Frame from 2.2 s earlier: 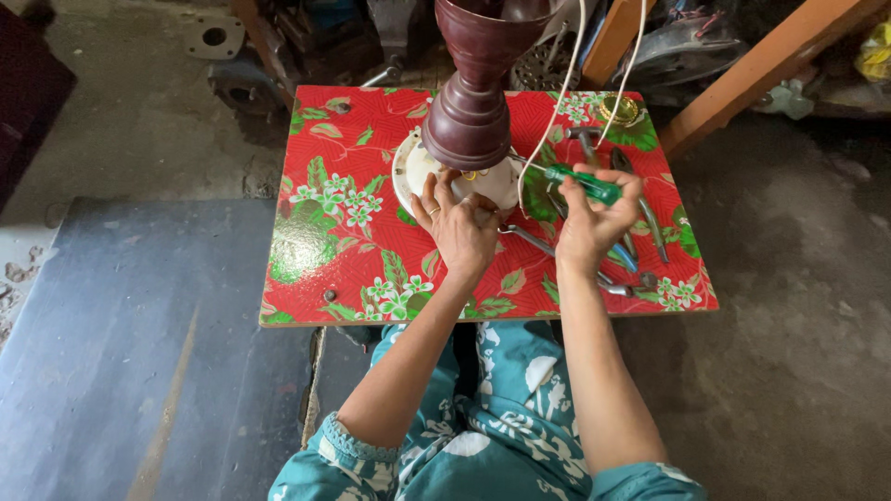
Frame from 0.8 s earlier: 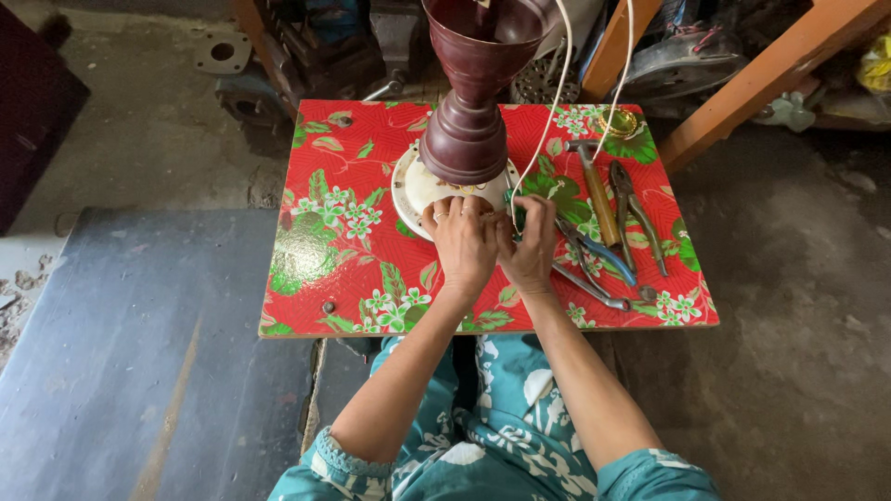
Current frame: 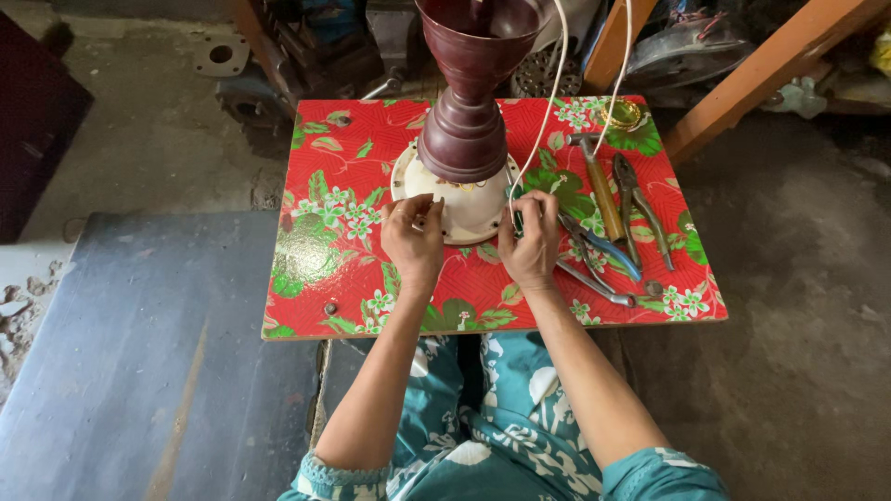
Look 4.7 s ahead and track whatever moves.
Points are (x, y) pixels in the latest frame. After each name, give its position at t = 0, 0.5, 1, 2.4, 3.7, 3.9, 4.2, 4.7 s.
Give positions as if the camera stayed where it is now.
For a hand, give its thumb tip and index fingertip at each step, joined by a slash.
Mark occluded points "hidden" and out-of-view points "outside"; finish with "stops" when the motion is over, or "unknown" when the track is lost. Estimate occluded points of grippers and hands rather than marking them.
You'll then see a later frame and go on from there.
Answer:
green-handled screwdriver: (517, 212) (516, 211) (515, 210) (532, 190) (525, 201) stops
small dark bolt: (441, 203) (375, 218) hidden hidden (384, 219) stops
left hand: (440, 204)/(431, 200) (383, 211)/(378, 210) (389, 211)/(385, 207) (472, 248)/(410, 199) (493, 239)/(469, 201) (498, 237)/(480, 195) (472, 246)/(477, 203) (468, 238)/(478, 202)
right hand: (506, 210)/(514, 206) (507, 209)/(517, 205) (507, 212)/(515, 207) (527, 207)/(529, 195) (523, 213)/(535, 190) (523, 217)/(534, 201) (500, 245)/(511, 238) (495, 244)/(504, 243)

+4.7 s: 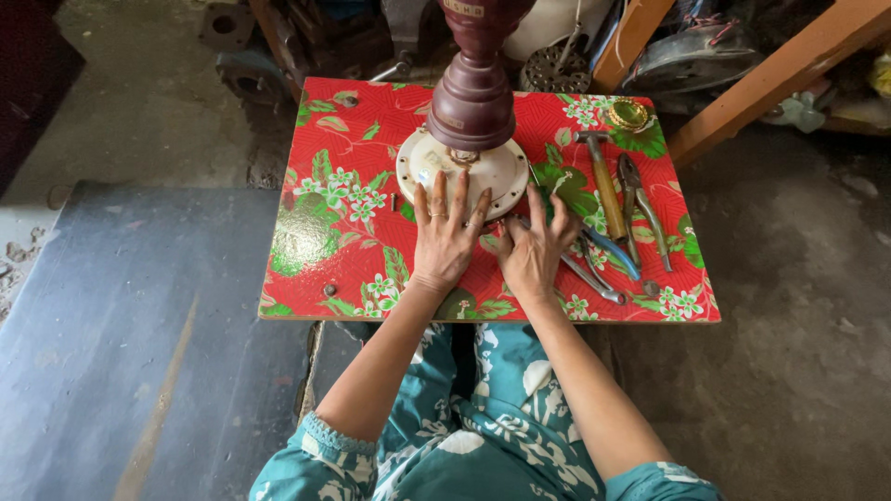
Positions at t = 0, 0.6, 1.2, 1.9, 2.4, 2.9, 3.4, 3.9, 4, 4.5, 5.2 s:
green-handled screwdriver: (542, 192) (542, 192) (542, 192) (542, 192) (542, 192) (542, 192) (542, 192) (542, 192) (542, 192) (548, 204) (568, 177)
silver offset ring wrench: (569, 262) (565, 261) (581, 274) (575, 268) (568, 249) (571, 247) (575, 249) (578, 254) (579, 251) (536, 240) (536, 240)
left hand: (475, 225)/(488, 189) (486, 228)/(497, 194) (487, 217)/(502, 183) (501, 231)/(504, 192) (491, 222)/(489, 211) (448, 208)/(441, 205) (391, 194)/(379, 198) (394, 195)/(378, 194) (407, 199)/(392, 187) (474, 231)/(447, 160) (489, 228)/(435, 172)
right hand: (501, 233)/(510, 232) (512, 226)/(521, 222) (533, 236)/(536, 227) (520, 219)/(525, 217) (498, 215)/(501, 210) (504, 206)/(514, 193) (501, 207)/(514, 194) (518, 212)/(526, 196) (519, 214)/(531, 195) (541, 219)/(561, 204) (572, 162)/(593, 142)

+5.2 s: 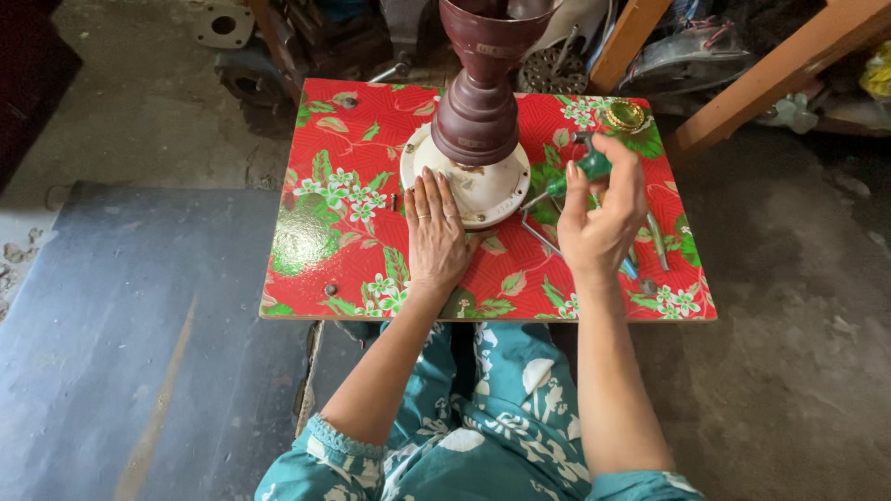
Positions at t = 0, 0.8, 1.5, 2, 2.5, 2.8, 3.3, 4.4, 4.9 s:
green-handled screwdriver: (571, 180) (520, 159) (519, 157) (512, 166) (514, 172) (516, 165) (506, 176) stops
left hand: (490, 231)/(437, 175) (494, 232)/(437, 175) (492, 233)/(437, 175) (489, 233)/(436, 176) (492, 234)/(437, 175) (494, 233)/(436, 175) (488, 237)/(461, 164) (489, 237)/(475, 166) (492, 236)/(476, 165)
right hand: (574, 164)/(595, 144) (519, 136)/(540, 106) (518, 129)/(539, 99) (503, 145)/(521, 116) (506, 157)/(525, 130) (512, 140)/(528, 111) (526, 116)/(501, 148) (529, 93)/(513, 138) (531, 87)/(517, 136)

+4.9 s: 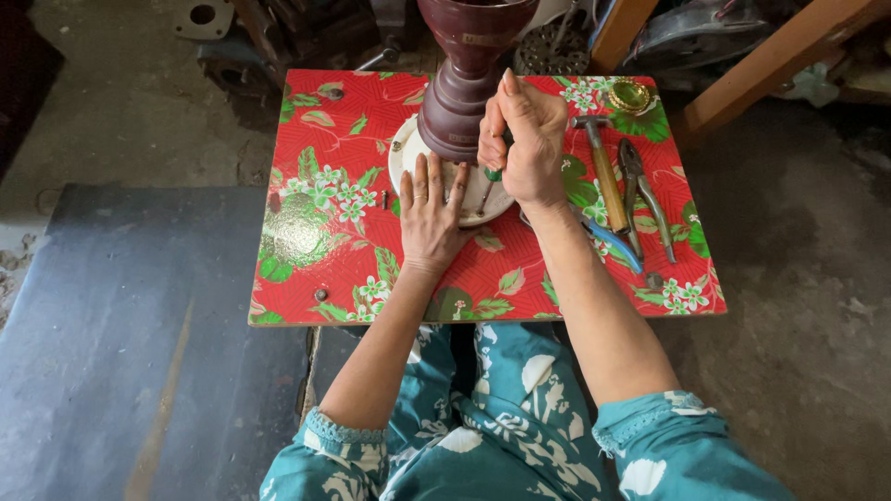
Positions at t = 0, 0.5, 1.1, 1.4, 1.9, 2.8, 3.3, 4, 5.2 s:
left hand: (485, 231)/(465, 158) (485, 232)/(464, 158) (486, 234)/(472, 162) (490, 235)/(486, 167) (494, 240)/(486, 171) (485, 233)/(472, 162) stops
right hand: (515, 75)/(502, 129) (511, 73)/(503, 126) (504, 87)/(502, 150) (521, 67)/(518, 131) (528, 83)/(526, 136) (505, 106)/(522, 147) (510, 116)/(534, 144) (552, 59)/(530, 124) (515, 65)/(516, 134)

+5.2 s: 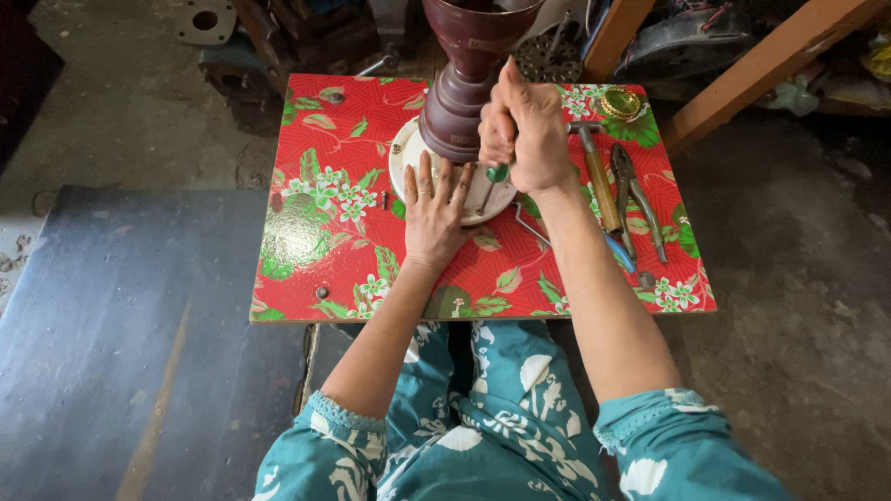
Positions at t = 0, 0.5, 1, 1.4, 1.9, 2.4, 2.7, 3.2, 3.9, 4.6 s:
green-handled screwdriver: (497, 170) (502, 171) (521, 161) (508, 169) (507, 171) (505, 164) (511, 161) stops
left hand: (480, 233)/(471, 160) (482, 231)/(470, 158) (480, 232)/(468, 158) (480, 232)/(469, 158) (481, 231)/(470, 158) (480, 232)/(470, 157) (481, 232)/(469, 157) (482, 231)/(470, 156) (483, 232)/(470, 157) (469, 241)/(454, 183)
right hand: (519, 67)/(518, 134) (537, 72)/(532, 136) (580, 84)/(544, 118) (569, 70)/(538, 132) (555, 71)/(539, 138) (531, 67)/(517, 118) (554, 67)/(531, 105) (554, 52)/(533, 118) (565, 57)/(554, 126) (555, 72)/(531, 111)

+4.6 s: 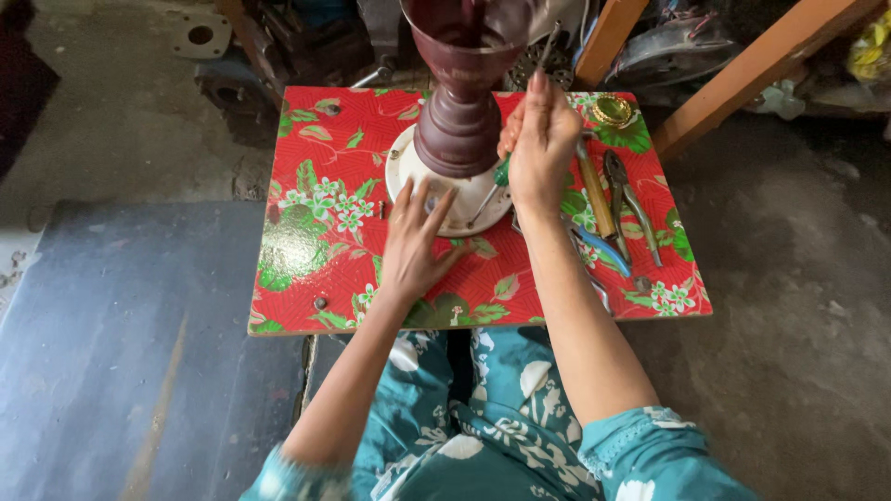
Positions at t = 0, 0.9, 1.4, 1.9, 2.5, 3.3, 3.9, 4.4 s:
green-handled screwdriver: (504, 173) (488, 196) (490, 211) (490, 182) (508, 180) (523, 176) (508, 180) (511, 169)
wooden-handled tool: hidden hidden (339, 286) (390, 238) stops
left hand: (465, 248)/(448, 191) (364, 474)/(357, 461) (341, 335)/(324, 316) (492, 253)/(470, 178) (485, 240)/(482, 177) stops
right hand: (543, 81)/(521, 120) (516, 97)/(499, 149) (507, 93)/(492, 146) (494, 89)/(490, 139) (522, 90)/(526, 149) (570, 88)/(552, 120) (546, 84)/(527, 147) (520, 92)/(509, 124)

